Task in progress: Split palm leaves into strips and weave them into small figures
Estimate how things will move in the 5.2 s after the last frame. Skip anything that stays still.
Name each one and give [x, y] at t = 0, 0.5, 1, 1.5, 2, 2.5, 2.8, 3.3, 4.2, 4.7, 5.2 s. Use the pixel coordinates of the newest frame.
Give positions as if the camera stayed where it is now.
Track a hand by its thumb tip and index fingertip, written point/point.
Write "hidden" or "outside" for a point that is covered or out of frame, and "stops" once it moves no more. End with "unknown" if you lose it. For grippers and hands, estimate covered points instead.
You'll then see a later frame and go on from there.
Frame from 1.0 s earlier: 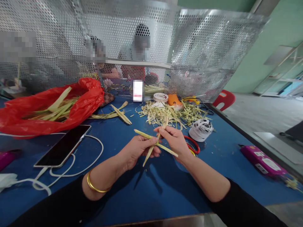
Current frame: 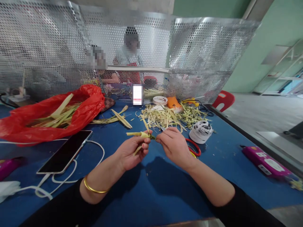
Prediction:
partly woven palm leaf figure: [149, 136] [153, 137] [152, 140] [155, 145] [148, 131] [152, 136] [152, 138] [152, 139] [151, 138] [156, 151] [158, 156]
left hand: [149, 139]/[149, 133] [153, 135]/[159, 134] [157, 137]/[157, 141] [160, 145]/[160, 149] [151, 133]/[152, 128] [156, 137]/[156, 133] [156, 139]/[156, 135] [155, 141]/[154, 136] [154, 139]/[153, 137] [160, 150]/[158, 158] [162, 158]/[160, 165]
right hand: [160, 138]/[156, 143] [160, 137]/[158, 141] [157, 138]/[153, 139] [158, 137]/[157, 142] [160, 135]/[159, 136] [149, 146]/[152, 155] [151, 150]/[154, 160] [150, 153]/[153, 162] [156, 144]/[159, 153] [155, 142]/[156, 144] [156, 143]/[155, 148]

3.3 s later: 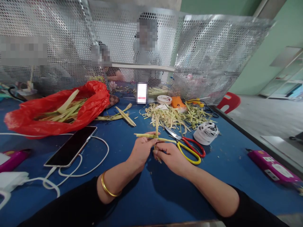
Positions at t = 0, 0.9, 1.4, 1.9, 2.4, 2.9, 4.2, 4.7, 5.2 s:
partly woven palm leaf figure: [157, 138] [155, 136] [160, 149] [163, 155] [160, 145] [155, 132] [151, 128] [158, 139] [162, 150]
left hand: [160, 139]/[159, 135] [159, 137]/[158, 135] [165, 149]/[163, 157] [166, 157]/[164, 164] [165, 141]/[165, 148] [159, 133]/[160, 130] [153, 132]/[152, 126] [162, 139]/[163, 143] [162, 146]/[163, 157]
right hand: [155, 151]/[158, 161] [160, 143]/[163, 152] [160, 141]/[160, 143] [161, 142]/[160, 147] [163, 136]/[163, 141] [164, 132]/[162, 134] [159, 144]/[161, 150] [165, 136]/[164, 131] [164, 143]/[163, 146]

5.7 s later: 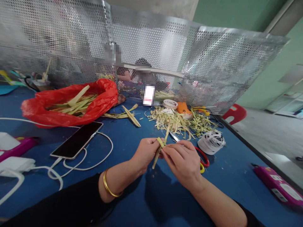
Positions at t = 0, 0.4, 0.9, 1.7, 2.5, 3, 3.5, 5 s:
partly woven palm leaf figure: [162, 144] [163, 141] [160, 137] [167, 143] [163, 141] stops
left hand: [166, 139]/[165, 148] [167, 139]/[168, 143] [167, 138]/[168, 139] [170, 142]/[172, 140] [167, 143]/[164, 141] [166, 142]/[165, 142] [172, 147]/[172, 143] [169, 145]/[168, 143]
right hand: [166, 150]/[163, 153] [168, 146]/[165, 148] [162, 151]/[156, 149] [169, 140]/[171, 146] [167, 140]/[167, 146] [169, 143]/[164, 144] [168, 140]/[172, 141] [171, 140]/[171, 145]

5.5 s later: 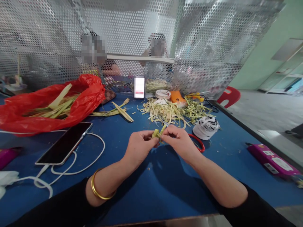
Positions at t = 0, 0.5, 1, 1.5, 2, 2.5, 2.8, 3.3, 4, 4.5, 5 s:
partly woven palm leaf figure: [158, 134] [158, 135] [158, 137] [157, 133] [157, 135] [158, 135] [158, 135] [158, 138] [157, 139] [158, 147] [163, 151]
left hand: [161, 139]/[162, 134] [160, 141]/[161, 140] [159, 142]/[162, 142] [161, 138]/[163, 135] [161, 141]/[163, 138] [162, 140]/[163, 138] [161, 142]/[164, 139] [162, 146]/[166, 144] [159, 147]/[162, 147] [158, 150]/[159, 154] [161, 157]/[163, 159]
right hand: [162, 136]/[166, 143] [161, 135]/[164, 141] [161, 136]/[164, 140] [161, 133]/[161, 134] [161, 136]/[162, 138] [162, 135]/[163, 130] [161, 136]/[163, 130] [159, 138]/[160, 131] [160, 139]/[158, 137] [157, 141]/[161, 144] [157, 141]/[160, 143]

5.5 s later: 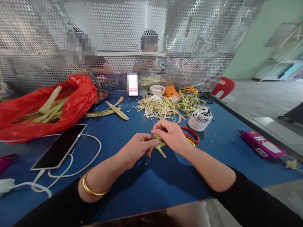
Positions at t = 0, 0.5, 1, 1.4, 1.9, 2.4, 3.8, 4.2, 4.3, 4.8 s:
partly woven palm leaf figure: [160, 144] [162, 145] [163, 148] [156, 139] [159, 140] [146, 121] [148, 131] [149, 131] stops
left hand: [162, 141]/[157, 149] [166, 148]/[159, 157] [168, 144]/[158, 156] [161, 134]/[161, 145] [162, 137]/[164, 146] [150, 125]/[152, 125] [158, 133]/[157, 131] [155, 132]/[154, 134] [155, 132]/[155, 132] [157, 130]/[154, 134]
right hand: [153, 131]/[155, 134] [153, 134]/[158, 137] [151, 135]/[156, 138] [154, 125]/[157, 130] [156, 126]/[157, 130] [152, 129]/[154, 137] [156, 128]/[158, 134] [158, 125]/[160, 130] [156, 127]/[157, 129] [154, 130]/[154, 135]

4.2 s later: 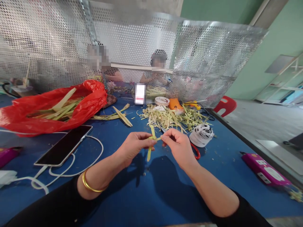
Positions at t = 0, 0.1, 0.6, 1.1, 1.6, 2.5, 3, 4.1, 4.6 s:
partly woven palm leaf figure: [152, 140] [153, 140] [153, 138] [152, 137] [153, 143] [159, 157] [159, 159] [156, 152] [159, 151]
left hand: [158, 142]/[157, 143] [158, 142]/[158, 141] [160, 140]/[157, 144] [155, 136]/[153, 144] [159, 139]/[154, 148] [165, 153]/[162, 161] [166, 160]/[152, 164] [163, 146]/[163, 154] [163, 145]/[163, 153]
right hand: [162, 135]/[163, 140] [159, 137]/[160, 139] [157, 140]/[157, 144] [155, 144]/[156, 149] [157, 138]/[159, 143] [154, 144]/[153, 146] [159, 142]/[159, 146] [158, 137]/[157, 145] [162, 132]/[160, 140]

